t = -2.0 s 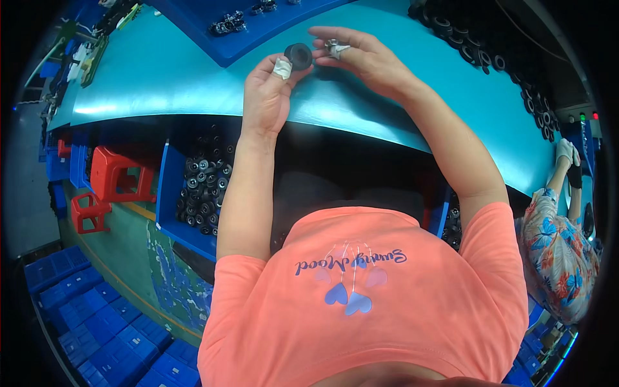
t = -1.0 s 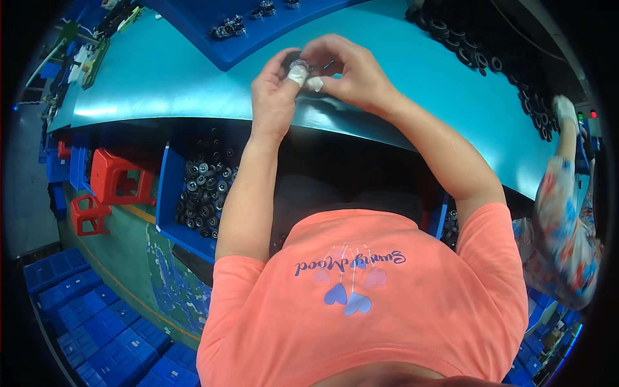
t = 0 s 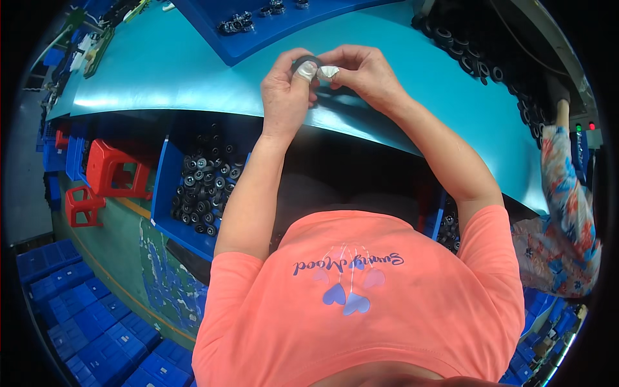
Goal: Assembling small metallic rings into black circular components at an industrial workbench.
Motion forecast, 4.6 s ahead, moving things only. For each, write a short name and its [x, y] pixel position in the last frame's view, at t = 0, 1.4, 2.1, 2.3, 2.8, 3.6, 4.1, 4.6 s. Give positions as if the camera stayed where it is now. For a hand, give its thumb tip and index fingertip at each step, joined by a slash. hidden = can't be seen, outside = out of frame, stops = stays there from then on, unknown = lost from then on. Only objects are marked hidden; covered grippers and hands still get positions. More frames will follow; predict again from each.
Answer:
left hand: [312, 65]/[315, 57] [333, 82]/[321, 53] [336, 83]/[328, 55] [334, 85]/[326, 57] [337, 88]/[327, 59] [335, 88]/[315, 66] [321, 79]/[315, 63] [326, 84]/[313, 57]
right hand: [323, 73]/[318, 65] [333, 59]/[323, 65] [331, 59]/[321, 64] [328, 62]/[317, 66] [331, 67]/[321, 72] [329, 61]/[318, 68] [384, 47]/[378, 47] [427, 13]/[428, 7]

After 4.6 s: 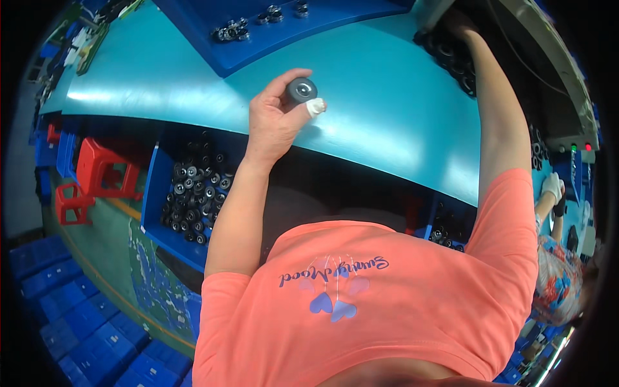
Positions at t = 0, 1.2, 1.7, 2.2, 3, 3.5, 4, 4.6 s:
black round wheel component: [302, 91] [281, 109] [282, 85] [296, 89] [300, 93] stops
left hand: [324, 106]/[311, 75] [250, 115]/[263, 93] [262, 80]/[286, 67] [281, 84]/[299, 71] [283, 84]/[303, 81] [293, 91]/[304, 78] [313, 104]/[307, 78] [313, 108]/[308, 78]
right hand: [429, 26]/[431, 20] [296, 125]/[281, 67] [294, 98]/[289, 70] [299, 94]/[303, 75] [301, 109]/[286, 72] [307, 104]/[284, 75] [309, 90]/[283, 77] [308, 100]/[291, 67]

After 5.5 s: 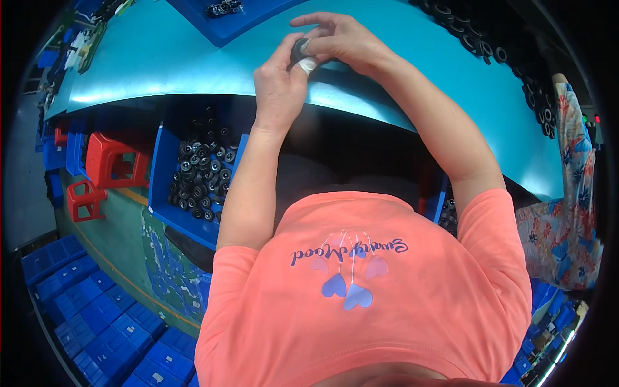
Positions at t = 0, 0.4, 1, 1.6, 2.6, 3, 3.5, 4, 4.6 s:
black round wheel component: [301, 50] [303, 49] [376, 160] [385, 211] [374, 203] [371, 198] [375, 196] [390, 214] [393, 224]
left hand: [309, 59]/[305, 36] [309, 57]/[303, 36] [382, 186]/[377, 136] [384, 225]/[383, 198] [363, 203]/[373, 199] [360, 192]/[369, 198] [371, 205]/[370, 199] [384, 231]/[385, 210] [394, 242]/[400, 219]
right hand: [306, 50]/[295, 29] [304, 50]/[298, 30] [391, 177]/[398, 135] [391, 221]/[393, 209] [384, 211]/[370, 202] [378, 208]/[367, 201] [378, 204]/[373, 198] [387, 213]/[394, 204] [382, 227]/[403, 209]

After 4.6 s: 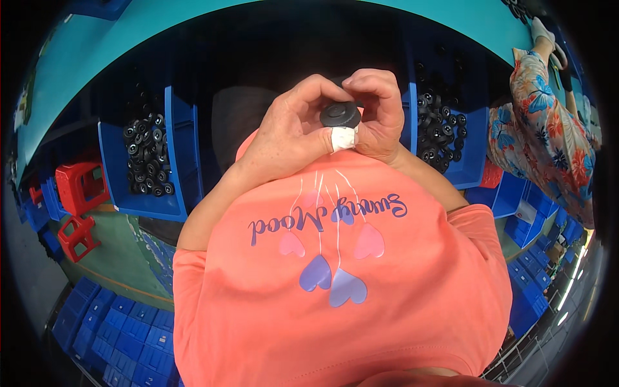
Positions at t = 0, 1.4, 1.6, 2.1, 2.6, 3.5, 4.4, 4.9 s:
black round wheel component: [340, 115] [353, 128] [349, 117] [331, 108] [333, 110] [329, 117] [324, 113] [317, 108]
left hand: [349, 138]/[348, 107] [365, 156]/[368, 117] [365, 149]/[362, 105] [344, 134]/[341, 92] [346, 135]/[346, 98] [331, 138]/[339, 110] [325, 132]/[332, 102] [328, 129]/[330, 90]
right hand: [327, 122]/[348, 93] [336, 127]/[359, 113] [335, 116]/[352, 97] [353, 114]/[335, 87] [350, 119]/[318, 87] [343, 122]/[314, 93] [326, 115]/[323, 87] [341, 107]/[321, 89]

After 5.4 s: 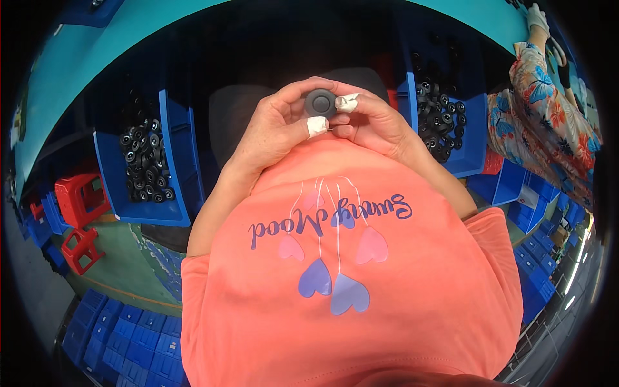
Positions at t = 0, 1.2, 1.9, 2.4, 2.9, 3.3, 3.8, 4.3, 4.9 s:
black round wheel component: [320, 104] [324, 111] [321, 106] [321, 107] [321, 108] [321, 110] [321, 107] [291, 91] [258, 69]
left hand: [333, 126]/[334, 87] [323, 116]/[331, 96] [331, 126]/[334, 94] [328, 126]/[334, 91] [326, 125]/[333, 89] [325, 128]/[333, 91] [326, 126]/[328, 89] [319, 107]/[300, 79] [225, 54]/[288, 63]
right hand: [341, 101]/[313, 85] [340, 106]/[310, 87] [338, 101]/[315, 84] [338, 102]/[313, 89] [338, 104]/[317, 93] [337, 108]/[317, 94] [337, 107]/[317, 99] [333, 97]/[314, 91] [317, 91]/[302, 72]

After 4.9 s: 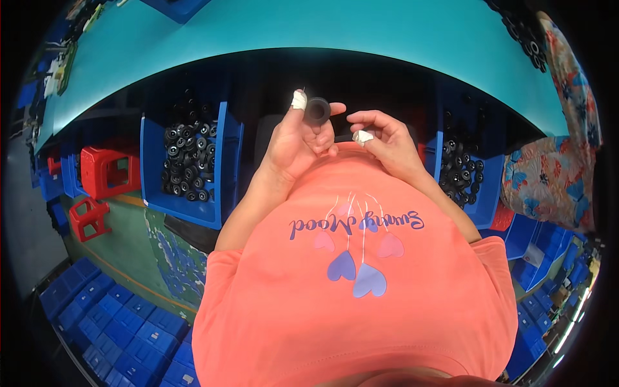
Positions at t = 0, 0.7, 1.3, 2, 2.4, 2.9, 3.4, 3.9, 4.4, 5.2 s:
black round wheel component: [316, 111] [326, 118] [335, 126] [334, 131] [330, 129] [331, 129] [337, 128] [333, 127] [340, 130] [136, 41]
left hand: [292, 92]/[341, 111] [305, 100]/[343, 118] [311, 105]/[347, 136] [319, 107]/[345, 137] [311, 106]/[347, 130] [312, 109]/[350, 129] [350, 146]/[343, 116] [348, 142]/[335, 115] [351, 148]/[344, 120] [149, 38]/[131, 40]
right hand: [359, 138]/[350, 120] [340, 137]/[337, 105] [344, 139]/[337, 117] [342, 144]/[332, 121] [338, 144]/[335, 120] [346, 140]/[336, 116] [357, 132]/[341, 110] [350, 128]/[337, 127] [353, 124]/[334, 129] [341, 141]/[332, 136]

